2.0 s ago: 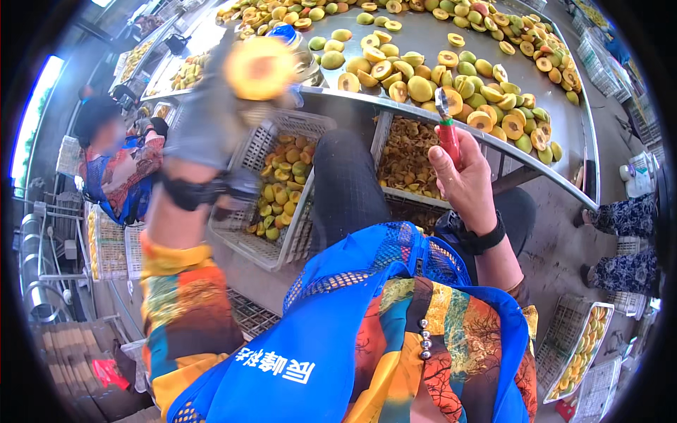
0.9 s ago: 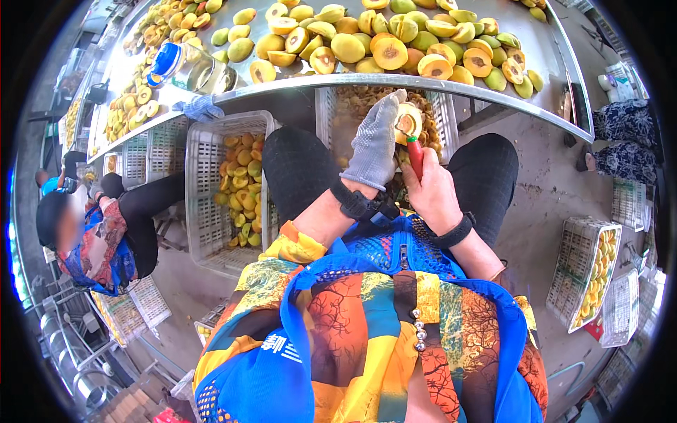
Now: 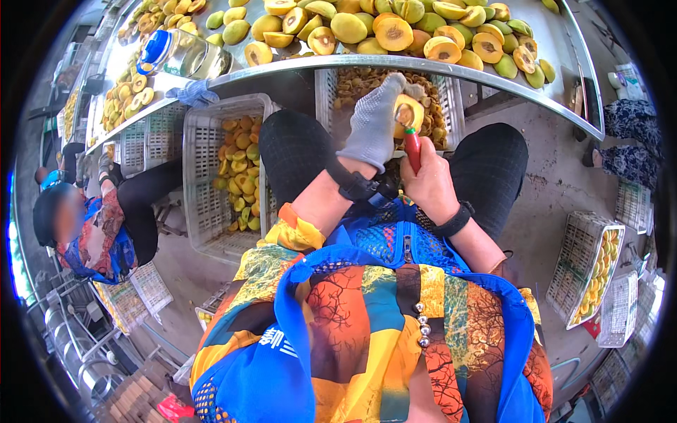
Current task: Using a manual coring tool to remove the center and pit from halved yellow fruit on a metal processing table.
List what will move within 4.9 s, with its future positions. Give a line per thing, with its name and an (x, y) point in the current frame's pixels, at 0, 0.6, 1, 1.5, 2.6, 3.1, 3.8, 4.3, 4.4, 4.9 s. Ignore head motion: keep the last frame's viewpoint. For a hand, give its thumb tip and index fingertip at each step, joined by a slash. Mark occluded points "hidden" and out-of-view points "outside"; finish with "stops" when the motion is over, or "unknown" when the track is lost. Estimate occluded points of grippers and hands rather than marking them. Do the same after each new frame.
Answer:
red-handled coring tool: (411, 142) (415, 139) (402, 148) (408, 139) (397, 153) (396, 147) (395, 146) (386, 147) (386, 149) (391, 148)
yellow peach half: (408, 114) (414, 111) (405, 120) (403, 111) (397, 127) (395, 122) (394, 119) (381, 122) (381, 122) (386, 123)
left hand: (392, 83)/(406, 91) (392, 89)/(409, 85) (402, 87)/(414, 104) (376, 84)/(400, 86) (402, 92)/(412, 112) (390, 87)/(398, 100) (386, 84)/(401, 102) (381, 85)/(394, 105) (379, 83)/(392, 102) (375, 86)/(394, 107)
right hand: (404, 164)/(412, 154) (405, 159)/(415, 150) (398, 171)/(407, 161) (400, 161)/(411, 153) (396, 173)/(403, 165) (389, 177)/(392, 173) (384, 179)/(385, 172) (379, 178)/(380, 172) (384, 172)/(385, 163) (389, 178)/(389, 174)

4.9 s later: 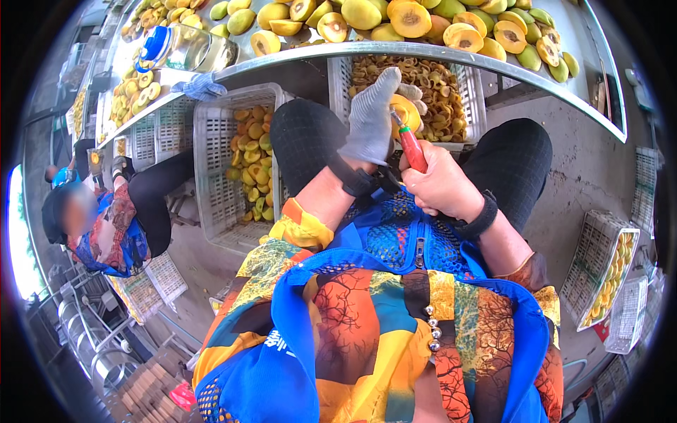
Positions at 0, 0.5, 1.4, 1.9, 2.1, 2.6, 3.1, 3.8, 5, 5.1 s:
red-handled coring tool: (409, 142) (415, 146) (410, 157) (408, 148) (406, 143) (428, 126) (425, 130) (453, 94) (410, 136) (409, 137)
yellow peach half: (404, 114) (403, 123) (402, 130) (404, 119) (403, 111) hidden hidden hidden hidden hidden
yellow peach half: (266, 43) (266, 43) (266, 43) (266, 43) (266, 43) (266, 43) (263, 34) (419, 80) (406, 104) (405, 105)
left hand: (391, 75)/(412, 97) (391, 81)/(418, 105) (391, 72)/(420, 121) (384, 78)/(411, 101) (384, 73)/(405, 92) (220, 138)/(217, 136) (281, 36)/(260, 25) (388, 89)/(410, 83) (394, 81)/(408, 76) (394, 83)/(405, 76)
right hand: (407, 173)/(406, 169) (421, 169)/(419, 156) (409, 182)/(412, 177) (404, 184)/(405, 179) (396, 182)/(397, 176) (431, 142)/(438, 136) (413, 150)/(424, 133) (433, 92)/(425, 102) (401, 165)/(408, 161) (399, 167)/(406, 164)

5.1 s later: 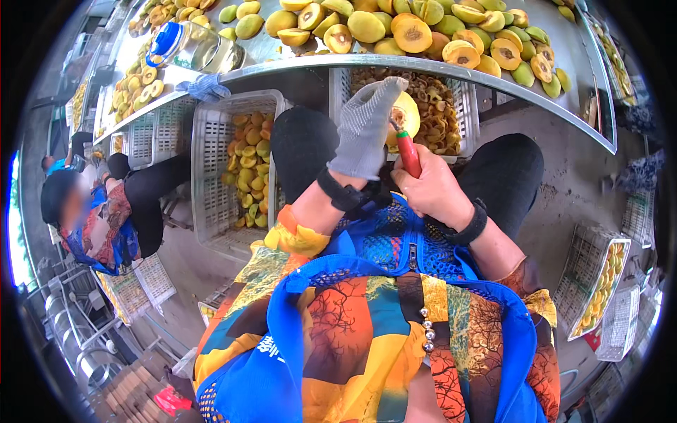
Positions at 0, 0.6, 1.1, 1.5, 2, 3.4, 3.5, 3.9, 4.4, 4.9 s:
red-handled coring tool: (406, 146) (411, 152) (408, 151) (433, 131) (403, 142) (445, 104) (446, 102) (423, 118) (420, 134) (412, 149)
yellow peach half: (404, 115) (410, 120) (406, 123) (260, 113) hidden hidden hidden hidden hidden hidden
yellow peach half: (294, 37) (294, 37) (294, 37) (294, 37) (310, 23) (390, 95) (396, 97) (403, 137) (400, 113) (402, 122)
left hand: (395, 94)/(405, 88) (410, 96)/(413, 97) (393, 90)/(407, 96) (250, 101)/(252, 100) (305, 37)/(285, 35) (352, 63)/(391, 69) (357, 65)/(394, 71) (408, 141)/(415, 87) (380, 93)/(395, 86) (390, 87)/(410, 100)
right hand: (396, 174)/(403, 172) (399, 191)/(398, 185) (406, 190)/(399, 185) (419, 153)/(428, 154) (389, 157)/(402, 154) (423, 112)/(427, 109) (422, 111)/(426, 106) (415, 127)/(423, 103) (408, 152)/(423, 145) (408, 170)/(418, 163)

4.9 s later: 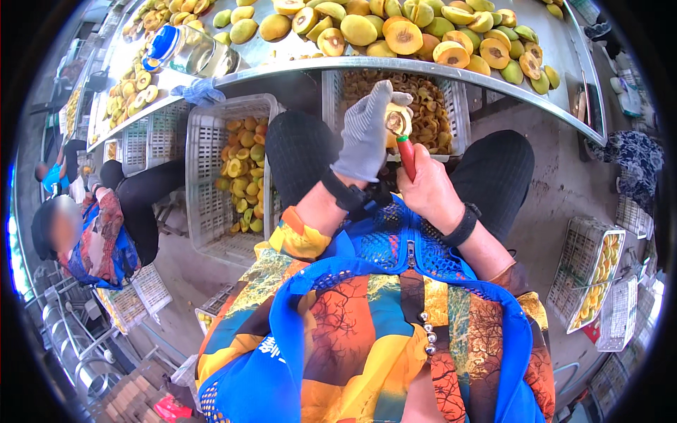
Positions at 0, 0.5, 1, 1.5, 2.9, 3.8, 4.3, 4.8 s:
yellow peach half: (396, 124) (398, 113) (404, 112) (403, 125) (391, 126) (399, 131) (392, 127) (402, 132)
left hand: (383, 89)/(403, 101) (370, 80)/(395, 88) (379, 89)/(399, 87) (389, 89)/(407, 105) (386, 88)/(410, 112) (392, 97)/(402, 111) (385, 89)/(407, 109) (400, 96)/(413, 111)
right hand: (401, 171)/(411, 163) (400, 160)/(412, 155) (403, 161)/(413, 156) (403, 172)/(409, 165) (404, 174)/(407, 161) (400, 183)/(401, 182) (397, 179)/(400, 177) (395, 182)/(394, 178)

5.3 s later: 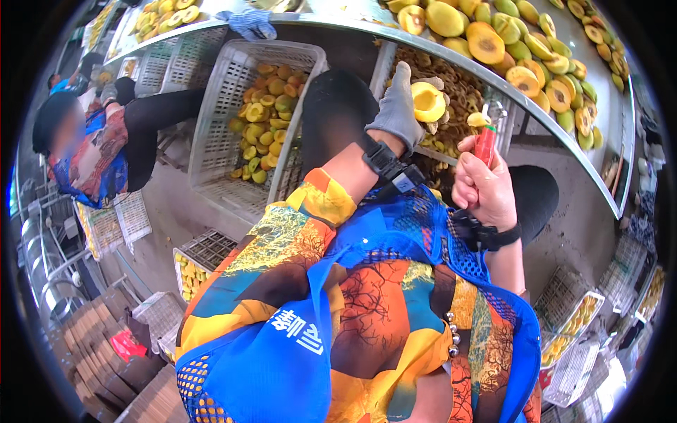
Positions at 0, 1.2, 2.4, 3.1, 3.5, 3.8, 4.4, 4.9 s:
red-handled coring tool: (487, 140) (487, 130) (451, 138) (454, 133) (454, 138) (445, 150) (456, 152) (452, 150)
yellow peach half: (411, 19) (429, 19) (452, 107) (452, 108) (457, 110) (457, 124) (461, 126) (457, 120)
left hand: (403, 67)/(439, 85) (422, 22)/(415, 6) (442, 75)/(455, 83) (439, 64)/(460, 89) (443, 70)/(461, 88) (467, 89)/(471, 109) (473, 92)/(471, 114) (464, 79)/(468, 107)
right hand: (459, 156)/(459, 151) (459, 138)/(483, 122) (441, 154)/(455, 148) (445, 149)/(455, 147) (445, 156)/(456, 154) (440, 169)/(450, 160) (439, 183)/(439, 174) (441, 179)/(436, 170)

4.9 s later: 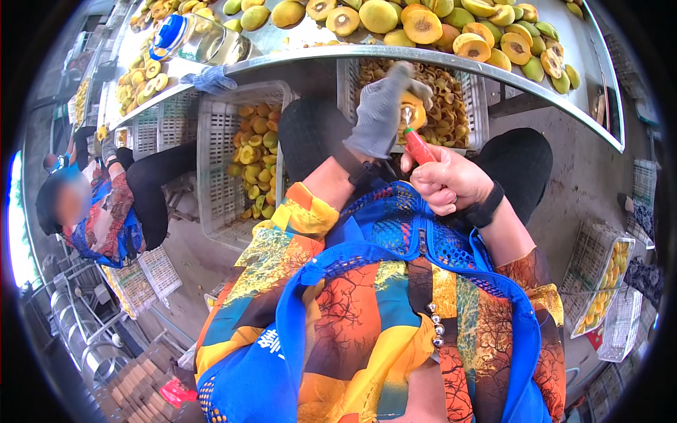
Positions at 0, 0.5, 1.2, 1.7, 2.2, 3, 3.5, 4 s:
red-handled coring tool: (415, 143) (433, 132) (431, 77) (427, 104) (418, 128) (413, 141) (411, 141) (432, 115)
yellow peach half: (343, 21) (343, 21) (399, 59) (391, 94) (412, 99) (410, 116) (409, 110) (302, 95)
left hand: (405, 71)/(422, 96) (259, 100)/(249, 98) (400, 75)/(396, 28) (376, 73)/(397, 75) (395, 79)/(405, 77) (407, 83)/(415, 91) (403, 82)/(409, 92) (284, 75)/(306, 79)
right hand: (412, 174)/(406, 166) (427, 155)/(437, 150) (411, 97)/(421, 88) (415, 122)/(430, 111) (412, 149)/(426, 144) (409, 175)/(407, 167) (408, 174)/(402, 166) (421, 149)/(414, 142)

